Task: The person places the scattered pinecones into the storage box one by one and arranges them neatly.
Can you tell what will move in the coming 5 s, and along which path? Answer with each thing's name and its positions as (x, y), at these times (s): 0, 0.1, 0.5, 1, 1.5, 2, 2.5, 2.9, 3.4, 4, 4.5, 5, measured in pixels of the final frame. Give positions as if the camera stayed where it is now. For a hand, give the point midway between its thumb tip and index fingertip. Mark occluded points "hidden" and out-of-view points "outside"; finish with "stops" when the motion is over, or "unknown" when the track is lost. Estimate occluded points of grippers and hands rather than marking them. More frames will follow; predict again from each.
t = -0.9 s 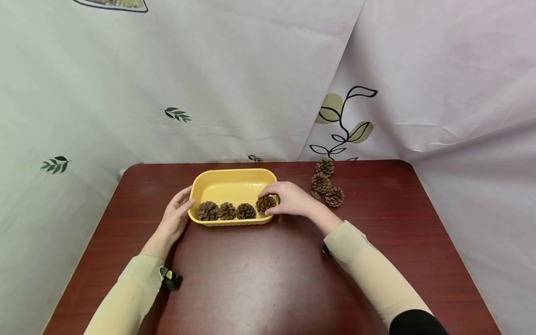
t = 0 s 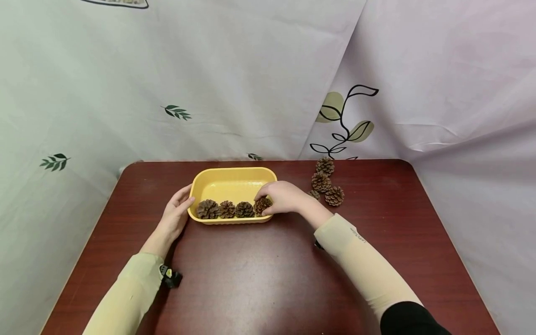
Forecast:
right hand: (254, 210) (254, 210) (254, 211) (254, 211) (251, 207) (267, 184) (290, 170) (310, 159) (325, 158) (326, 161) (321, 162) (320, 157)

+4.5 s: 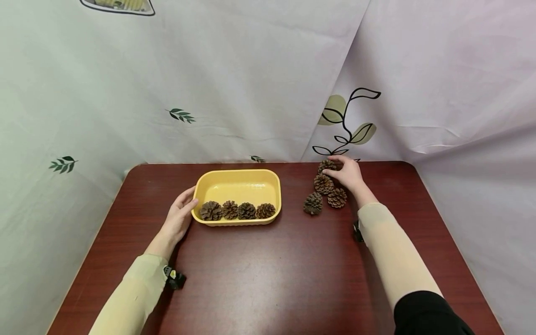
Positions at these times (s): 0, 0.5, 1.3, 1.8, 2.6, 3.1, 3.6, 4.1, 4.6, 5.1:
brown pinecone: (328, 167) (327, 164) (301, 165) (277, 173) (244, 185) (228, 188) (219, 189) (216, 191) stops
right hand: (324, 164) (323, 159) (296, 160) (270, 169) (236, 182) (219, 184) (209, 185) (205, 189) stops

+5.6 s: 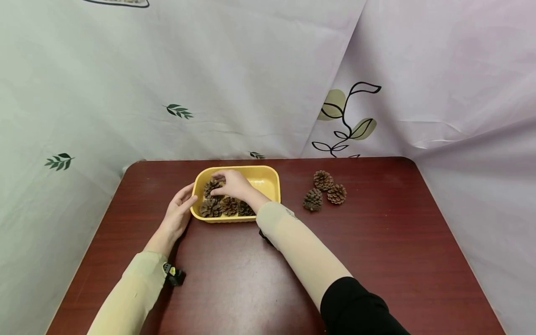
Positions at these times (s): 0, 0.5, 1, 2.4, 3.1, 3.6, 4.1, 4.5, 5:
brown pinecone: (337, 194) (337, 194) (337, 194) (337, 194) (337, 194) (337, 194) (335, 193) (337, 193) (330, 184)
right hand: (204, 184) (209, 177) (224, 172) (317, 177) (337, 183) (337, 190) (335, 192) (338, 190) (331, 181)

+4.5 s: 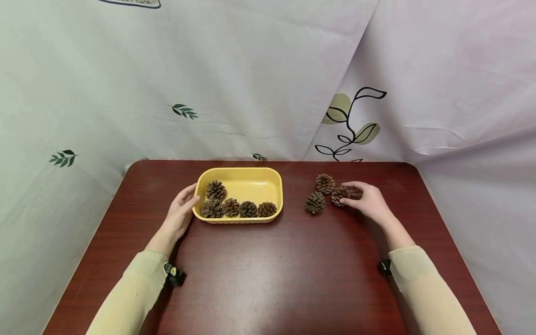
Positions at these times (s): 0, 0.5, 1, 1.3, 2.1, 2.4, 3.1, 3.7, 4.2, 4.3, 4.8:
brown pinecone: (340, 196) (333, 187) (312, 180) (295, 179) (261, 184) (251, 186) (240, 188) (238, 187) stops
right hand: (341, 193) (334, 184) (311, 177) (294, 175) (256, 181) (245, 183) (231, 185) (229, 185) (228, 187) stops

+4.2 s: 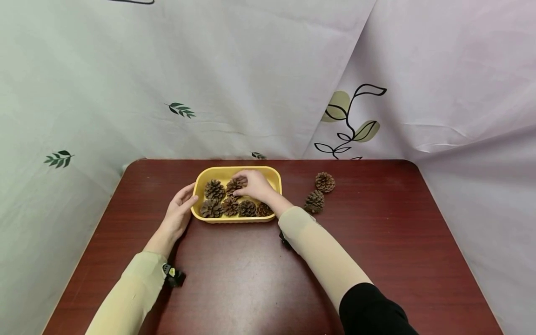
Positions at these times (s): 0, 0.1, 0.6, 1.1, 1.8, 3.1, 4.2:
right hand: (226, 186) (226, 187) (225, 188) (227, 186) (240, 179) (302, 177) (324, 176)

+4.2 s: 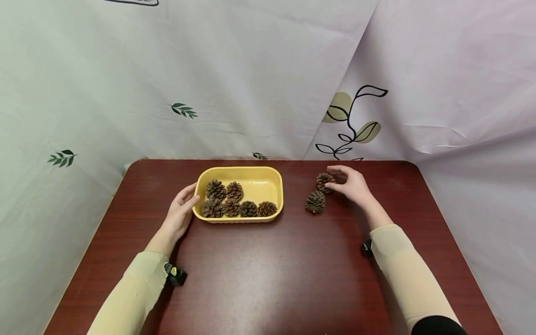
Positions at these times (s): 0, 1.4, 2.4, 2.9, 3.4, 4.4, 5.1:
brown pinecone: (325, 182) (326, 181) (321, 178) (308, 178) (292, 178) (261, 185) (252, 188)
right hand: (325, 176) (322, 179) (316, 175) (303, 175) (286, 176) (253, 183) (243, 187)

